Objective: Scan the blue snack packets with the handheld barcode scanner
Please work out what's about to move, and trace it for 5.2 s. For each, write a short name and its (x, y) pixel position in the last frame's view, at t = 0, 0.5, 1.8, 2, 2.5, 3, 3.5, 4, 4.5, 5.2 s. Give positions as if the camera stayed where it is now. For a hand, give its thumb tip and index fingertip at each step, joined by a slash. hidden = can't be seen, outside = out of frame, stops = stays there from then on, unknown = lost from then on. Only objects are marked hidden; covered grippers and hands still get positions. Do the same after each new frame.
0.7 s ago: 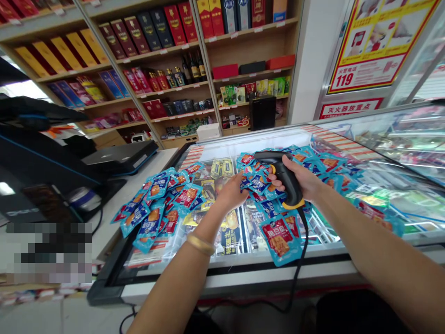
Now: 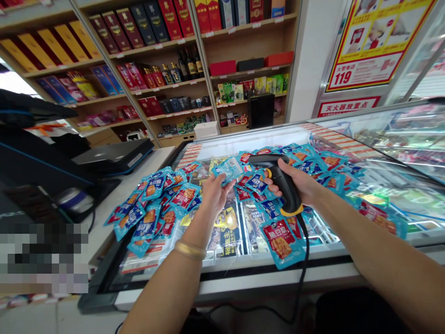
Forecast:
black and yellow barcode scanner: (283, 179) (281, 182) (254, 186) (252, 188) (287, 170) (291, 171) (290, 171) (285, 178) (284, 178) (256, 182)
blue snack packet: (229, 170) (233, 172) (184, 176) (187, 196) (182, 196) (182, 196) (182, 196) (182, 196) (182, 196) hidden
blue snack packet: hidden hidden hidden hidden (257, 183) (257, 183) (239, 174) (238, 171) (227, 168) (172, 192)
left hand: (227, 173)/(222, 173) (237, 175)/(227, 173) (190, 185)/(192, 174) (196, 199)/(196, 191) (239, 181)/(235, 170) (261, 192)/(256, 175) (235, 172)/(240, 170) (229, 168)/(241, 173) (220, 167)/(228, 162) (184, 196)/(184, 182)
right hand: (274, 158)/(268, 174) (270, 161)/(265, 178) (242, 165)/(235, 180) (240, 169)/(234, 183) (281, 149)/(272, 160) (285, 150)/(274, 161) (285, 150)/(274, 162) (275, 156)/(270, 173) (276, 154)/(267, 169) (246, 160)/(239, 175)

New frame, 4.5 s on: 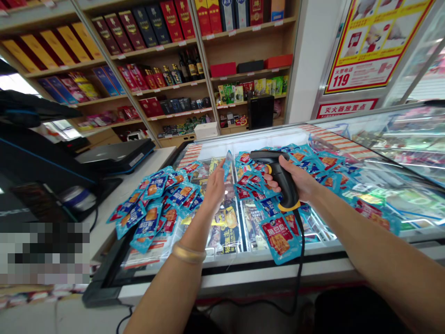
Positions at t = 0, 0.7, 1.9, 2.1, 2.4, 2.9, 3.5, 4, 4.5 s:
black and yellow barcode scanner: (283, 176) (256, 181) (288, 170) (288, 170) (286, 172) (282, 175) (267, 177) (270, 173) (290, 171)
blue snack packet: (228, 167) (174, 191) (181, 190) (181, 190) (181, 190) (181, 190) hidden hidden hidden
blue snack packet: hidden hidden (241, 182) (233, 177) (229, 167) (240, 166) (176, 169) hidden hidden
left hand: (221, 166)/(229, 161) (186, 194)/(186, 181) (243, 190)/(241, 175) (231, 179)/(228, 173) (219, 169)/(227, 170) (229, 169)/(240, 170) (183, 175)/(183, 166) (199, 181)/(195, 167) (252, 199)/(249, 181)
right hand: (275, 154)/(267, 168) (247, 159)/(240, 174) (282, 149)/(273, 162) (283, 149)/(273, 161) (279, 150)/(269, 163) (274, 153)/(268, 169) (259, 155)/(253, 170) (262, 152)/(257, 166) (284, 151)/(274, 164)

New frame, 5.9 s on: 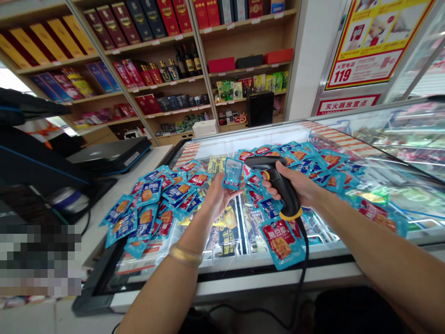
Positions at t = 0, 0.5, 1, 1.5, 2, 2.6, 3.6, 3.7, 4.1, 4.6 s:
black and yellow barcode scanner: (282, 182) (260, 178) (263, 178) (312, 160) (305, 168) (299, 175) (262, 177) (258, 178) (279, 167) (297, 166)
blue snack packet: (233, 173) (191, 169) (191, 173) (190, 178) (190, 178) (190, 178) hidden hidden hidden hidden
blue snack packet: hidden hidden hidden (281, 164) (261, 177) (245, 165) (179, 179) (181, 183) (180, 179) (180, 179)
left hand: (226, 172)/(237, 171) (195, 174)/(194, 165) (206, 176)/(202, 164) (288, 169)/(284, 153) (263, 183)/(265, 172) (242, 166)/(246, 168) (191, 179)/(188, 171) (196, 183)/(188, 177) (227, 176)/(219, 162) (265, 185)/(257, 170)
right hand: (272, 161)/(267, 178) (251, 158)/(244, 172) (254, 157)/(245, 171) (313, 137)/(299, 154) (299, 145)/(289, 160) (291, 152)/(280, 166) (252, 155)/(246, 170) (247, 158)/(241, 172) (271, 145)/(263, 159) (291, 143)/(283, 158)

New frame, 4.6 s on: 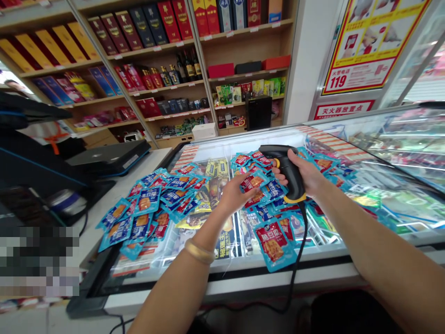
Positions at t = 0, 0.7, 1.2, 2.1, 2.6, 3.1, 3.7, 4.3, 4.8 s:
black and yellow barcode scanner: (290, 170) (284, 179) (284, 177) (262, 176) (281, 173) (279, 175) (278, 180) (277, 181) (279, 174)
blue snack packet: (252, 184) (238, 172) (232, 168) (171, 180) stops
blue snack packet: (254, 199) (254, 199) (254, 199) (254, 199) (231, 200) (228, 171) (231, 172) (232, 174) (219, 165)
left hand: (260, 189)/(253, 174) (229, 166)/(239, 171) (226, 165)/(233, 164) (221, 188)/(220, 175) (229, 212)/(227, 195) (220, 168)/(236, 174) (221, 171)/(239, 176) (223, 171)/(239, 177) (213, 164)/(223, 166)
right hand: (285, 148)/(277, 162) (274, 157)/(266, 173) (276, 156)/(265, 169) (253, 155)/(246, 169) (274, 153)/(267, 166) (271, 153)/(264, 168) (267, 158)/(259, 173) (266, 160)/(260, 175) (272, 151)/(262, 166)

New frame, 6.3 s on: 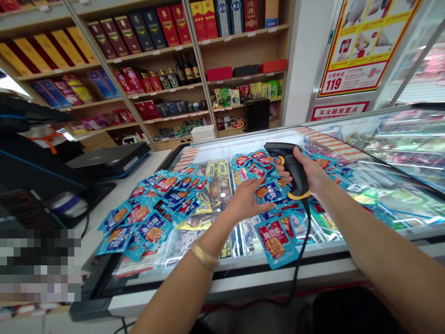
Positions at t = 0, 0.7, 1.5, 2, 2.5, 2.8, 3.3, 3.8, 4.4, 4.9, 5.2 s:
black and yellow barcode scanner: (294, 167) (285, 181) (282, 184) (285, 176) (286, 177) (293, 172) (291, 172) (290, 175) (286, 179) (285, 179) (281, 176)
blue snack packet: (268, 192) (230, 174) (225, 172) (191, 159) (169, 179) hidden hidden hidden hidden hidden hidden
blue snack packet: hidden (253, 186) (253, 186) (253, 186) (253, 186) (253, 186) (253, 187) (237, 171) (241, 170) (241, 171) (214, 163)
left hand: (275, 207)/(270, 180) (219, 172)/(234, 169) (214, 170)/(229, 168) (196, 164)/(194, 155) (181, 175)/(178, 166) (251, 184)/(244, 170) (257, 198)/(254, 179) (228, 171)/(238, 172) (233, 172)/(242, 171) (234, 170)/(244, 174) (210, 162)/(216, 160)
right hand: (289, 146)/(281, 160) (273, 161)/(267, 175) (268, 166)/(266, 182) (278, 156)/(270, 170) (278, 157)/(269, 170) (286, 150)/(276, 164) (284, 151)/(274, 164) (282, 152)/(272, 167) (276, 158)/(268, 173) (277, 159)/(268, 173) (274, 155)/(265, 169)

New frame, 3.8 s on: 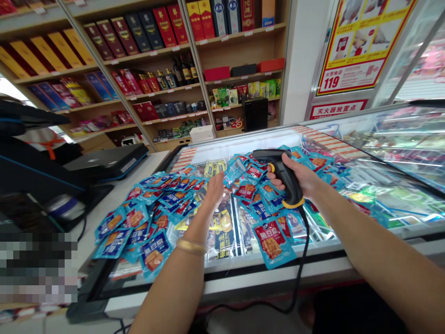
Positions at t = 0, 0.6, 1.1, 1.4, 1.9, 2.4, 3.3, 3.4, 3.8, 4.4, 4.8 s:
black and yellow barcode scanner: (286, 174) (282, 179) (282, 179) (278, 175) (232, 181) (280, 165) (285, 174) (282, 176) (279, 180) (279, 177) (257, 175)
blue snack packet: (234, 172) (238, 170) (238, 171) (211, 163) (161, 186) hidden hidden hidden hidden hidden hidden
blue snack packet: (245, 191) (245, 191) (245, 191) (245, 191) (245, 191) (245, 191) (228, 176) (228, 174) (236, 178) (221, 169) (166, 182)
left hand: (225, 171)/(235, 172) (230, 172)/(239, 171) (231, 170)/(241, 174) (207, 162)/(213, 160) (176, 185)/(171, 175) (212, 177)/(204, 164) (229, 177)/(232, 174) (224, 173)/(232, 174) (231, 176)/(235, 178) (223, 172)/(222, 161) (179, 185)/(175, 175)
right hand: (278, 152)/(268, 166) (272, 158)/(265, 173) (273, 158)/(264, 173) (270, 154)/(261, 169) (224, 161)/(219, 178) (273, 144)/(265, 159) (277, 153)/(268, 166) (274, 155)/(265, 168) (269, 161)/(264, 177) (271, 156)/(264, 170) (247, 154)/(241, 169)

